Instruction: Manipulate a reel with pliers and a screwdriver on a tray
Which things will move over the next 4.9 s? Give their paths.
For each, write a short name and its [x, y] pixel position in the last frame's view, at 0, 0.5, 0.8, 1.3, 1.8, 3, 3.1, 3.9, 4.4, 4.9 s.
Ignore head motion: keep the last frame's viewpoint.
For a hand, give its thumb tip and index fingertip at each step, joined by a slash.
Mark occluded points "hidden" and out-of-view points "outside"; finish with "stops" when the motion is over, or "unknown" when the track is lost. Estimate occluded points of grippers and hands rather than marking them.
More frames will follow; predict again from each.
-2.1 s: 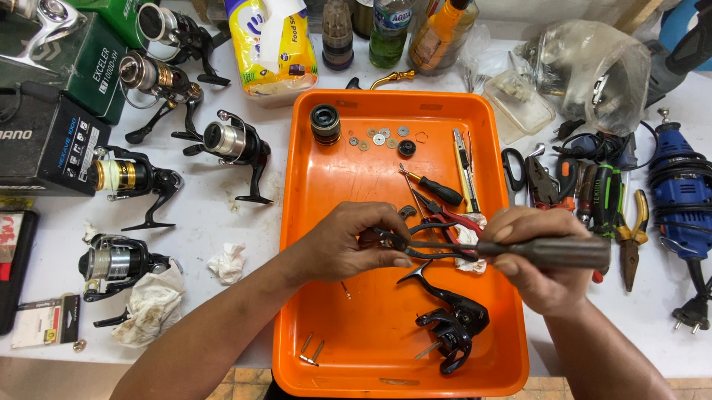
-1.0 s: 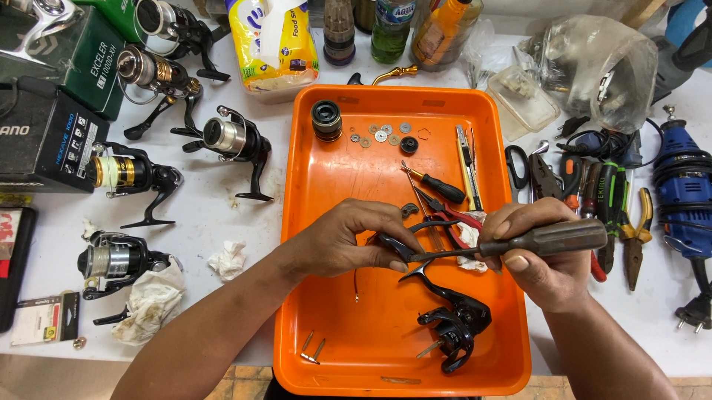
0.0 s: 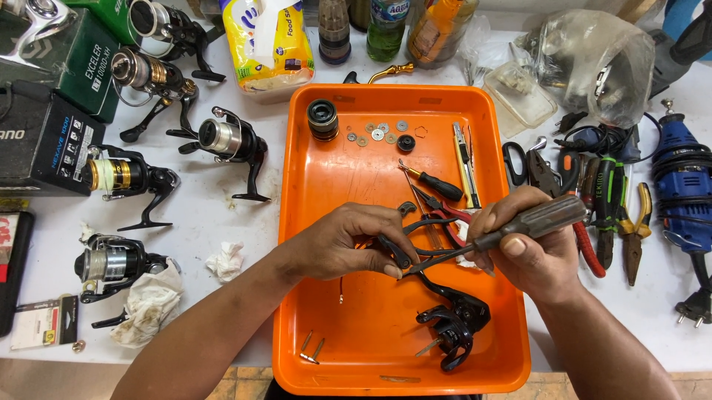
large brown-handled screwdriver: [510, 231] [526, 226] [528, 211] [521, 209] [517, 224] [532, 218] [518, 225] [493, 191] [473, 189] [480, 191]
black bail arm with gold wire: [384, 248] [382, 246] [374, 244] [377, 249] [379, 249] [384, 251] [383, 251] [339, 160] [338, 169] hidden
left hand: [400, 276]/[415, 259] [398, 275]/[413, 258] [387, 269]/[405, 252] [390, 277]/[407, 257] [393, 279]/[406, 256] [399, 276]/[414, 260] [399, 276]/[413, 257] [341, 166]/[343, 151] [333, 156]/[332, 158] [353, 171]/[350, 153]
right hand: [506, 243]/[492, 228] [532, 229]/[521, 216] [532, 215]/[521, 202] [521, 212]/[513, 201] [522, 236]/[508, 218] [537, 225]/[526, 212] [517, 237]/[503, 219] [467, 197]/[493, 195] [458, 199]/[475, 168] [467, 195]/[489, 172]

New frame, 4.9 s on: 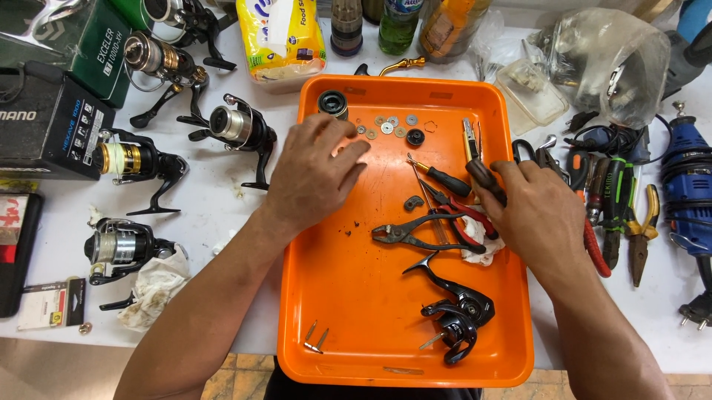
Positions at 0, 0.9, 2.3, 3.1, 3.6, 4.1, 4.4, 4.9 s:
black bail arm with gold wire: hidden hidden [342, 162] [315, 146] [256, 174] [208, 196] stops
dark metal slip-joint pliers: [414, 233] [410, 229] [441, 231] [432, 231] [426, 231] [425, 226] [442, 214] [441, 214]
left hand: [365, 161]/[362, 143] [371, 196]/[367, 188] [393, 213]/[391, 209] [318, 161]/[330, 125] [209, 198]/[226, 183] [298, 214]/[299, 192] [346, 226]/[353, 227] [326, 186]/[336, 194]
right hand: [477, 190]/[500, 167] [424, 246]/[429, 217] [459, 234]/[461, 223] [444, 236]/[442, 217] [438, 237]/[439, 218] [442, 231]/[440, 219] [464, 221]/[464, 206] [463, 221]/[464, 207]

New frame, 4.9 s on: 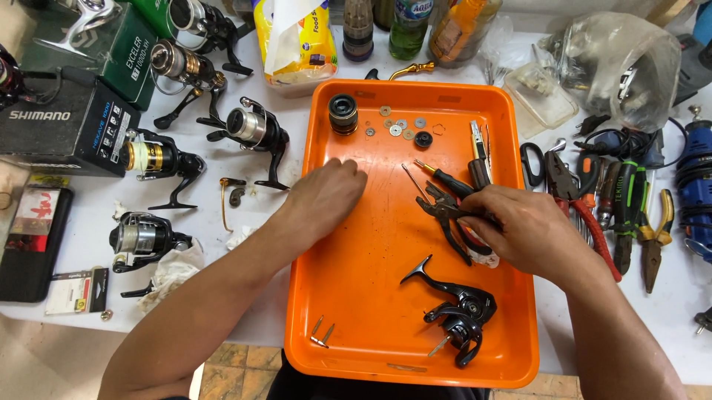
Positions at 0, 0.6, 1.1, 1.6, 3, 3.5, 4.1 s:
dark metal slip-joint pliers: [445, 214] [445, 212] [494, 168] [514, 165] [336, 173] [355, 183] [355, 263]
black and gold screwdriver: [446, 180] [446, 180] [446, 180] [471, 206] [438, 207] [426, 219] [494, 207]
left hand: [335, 186]/[344, 194] [324, 144]/[338, 136] [399, 216]/[414, 201] [442, 224]/[466, 205] [355, 171]/[357, 146] [384, 203]/[380, 178] [335, 282]/[345, 277]
right hand: [466, 222]/[468, 208] [467, 218]/[470, 207] [520, 173]/[524, 168] [537, 173]/[537, 168] [430, 214]/[437, 194] [416, 225]/[414, 211] [485, 217]/[473, 197]

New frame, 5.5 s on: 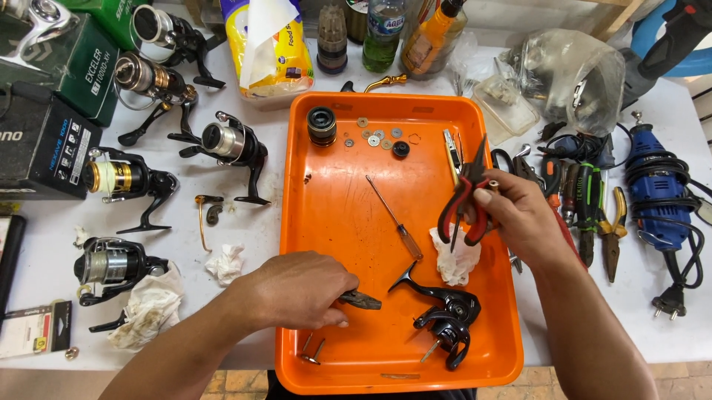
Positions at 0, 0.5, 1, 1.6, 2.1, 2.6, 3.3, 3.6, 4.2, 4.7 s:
large brown-handled screwdriver: [461, 203] [461, 203] [461, 203] [469, 196] [577, 202] [571, 218] stops
dark metal slip-joint pliers: [348, 298] [357, 270] [348, 243] [345, 245] [347, 243] [336, 210] [452, 298] [462, 310] [420, 256] [426, 228]
red-handled needle-nose pliers: [467, 194] [619, 175] [551, 199] [549, 205] stops
black and gold screwdriver: [492, 187] [663, 175] [572, 181] [573, 192] [575, 201] [460, 258] [495, 215] [493, 216] [521, 197] [474, 179]
crumpled white tissue: [455, 254] [455, 254] [455, 254] [455, 254] [455, 254] [458, 266] [475, 215] [476, 213] [499, 194] [449, 182]
black spinning reel body: [448, 314] [448, 314] [448, 314] [448, 314] [448, 314] [448, 314] [459, 324] [464, 325] [422, 276] [436, 248]
left hand: [341, 321]/[325, 307] [367, 292]/[357, 276] [357, 263]/[348, 247] [353, 263]/[353, 240] [355, 264]/[348, 246] [356, 232]/[348, 202] [422, 302]/[436, 283] [437, 299]/[446, 288] [397, 249]/[408, 246] [434, 214]/[427, 198]
right hand: [477, 192]/[463, 195] [639, 166]/[629, 162] [543, 182]/[578, 185] [484, 209]/[461, 209] [566, 210]/[587, 210] [462, 274]/[456, 253] [479, 221]/[480, 204] [476, 220]/[475, 199] [496, 196]/[500, 185] [451, 187]/[464, 181]

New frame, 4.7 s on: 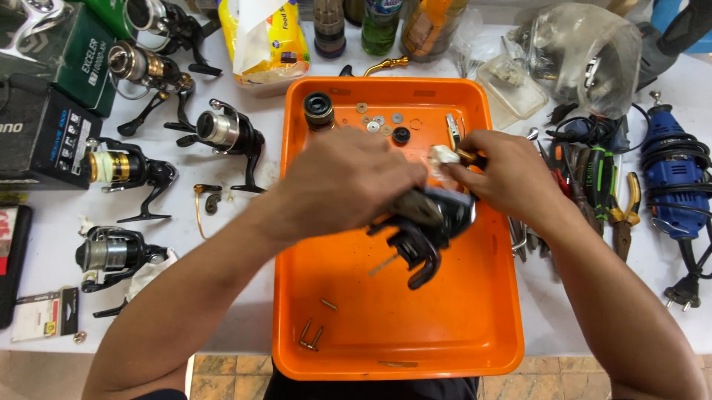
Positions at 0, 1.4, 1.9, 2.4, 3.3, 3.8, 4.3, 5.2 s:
dark metal slip-joint pliers: [414, 207] [247, 181] [273, 197] [310, 215] [304, 210] [277, 205] [299, 222] [292, 215]
black and gold screwdriver: [472, 159] [416, 290] hidden hidden hidden hidden hidden hidden
crumpled white tissue: [442, 160] [413, 306] [378, 255] [392, 195] [377, 240] [360, 308] [412, 261] [442, 306]
black spinning reel body: [425, 228] [288, 207] [308, 224] [340, 238] [337, 238] [313, 235] [330, 246] [326, 245]
left hand: [422, 192]/[415, 176] [296, 159]/[283, 141] [300, 182]/[317, 159] [345, 192]/[344, 175] [332, 194]/[348, 172] [322, 183]/[318, 162] [339, 192]/[334, 179] [319, 182]/[328, 178]
right hand: [448, 168]/[462, 161] [425, 298]/[423, 297] [387, 253]/[390, 253] [408, 191]/[399, 183] [379, 229]/[378, 228] [366, 295]/[368, 298] [430, 257]/[415, 260] [465, 294]/[448, 306]

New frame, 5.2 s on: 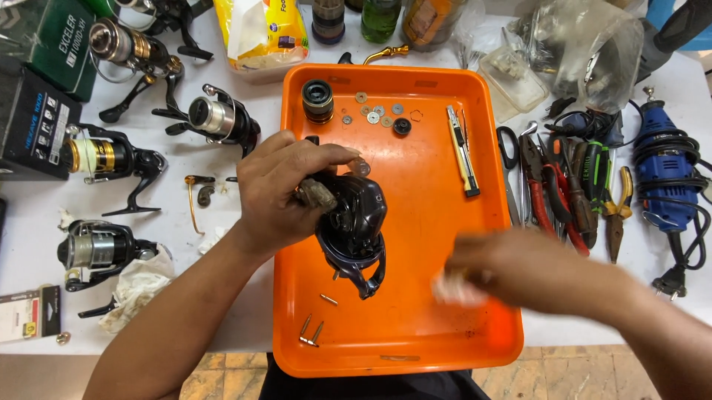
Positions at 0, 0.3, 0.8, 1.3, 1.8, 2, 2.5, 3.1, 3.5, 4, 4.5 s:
dark metal slip-joint pliers: [315, 194] [328, 210] [382, 248] [384, 249] [367, 212] [340, 185] [346, 181] [309, 156] [334, 193] [342, 185] [349, 178]
black and gold screwdriver: hidden [455, 170] [440, 167] [425, 165] [432, 186] [411, 215] [419, 227] [396, 241] [399, 231] [402, 218] hidden
crumpled white tissue: [457, 289] [427, 189] [421, 179] [418, 170] [429, 160] [434, 167] stops
black spinning reel body: [353, 224] [361, 239] [388, 266] [381, 263] [377, 229] [366, 209] [380, 199] [338, 178] [291, 160] [361, 201] [446, 178]
left hand: [343, 161]/[353, 156] [361, 192]/[360, 169] [396, 227]/[396, 213] [394, 218]/[372, 223] [377, 197]/[373, 188] [368, 178]/[365, 171] [361, 176]/[356, 170] [355, 166]/[337, 165] [354, 153]/[348, 173] [390, 212]/[387, 184] [387, 203]/[350, 194]
right hand: [477, 277]/[459, 289] [441, 180]/[441, 161] [431, 164]/[434, 150] [424, 180]/[419, 148] [424, 192]/[421, 160] [408, 231]/[397, 200] [398, 261]/[377, 205] [398, 246]/[392, 228] [436, 246]/[428, 232] [385, 232]/[384, 205] [402, 211]/[425, 221]

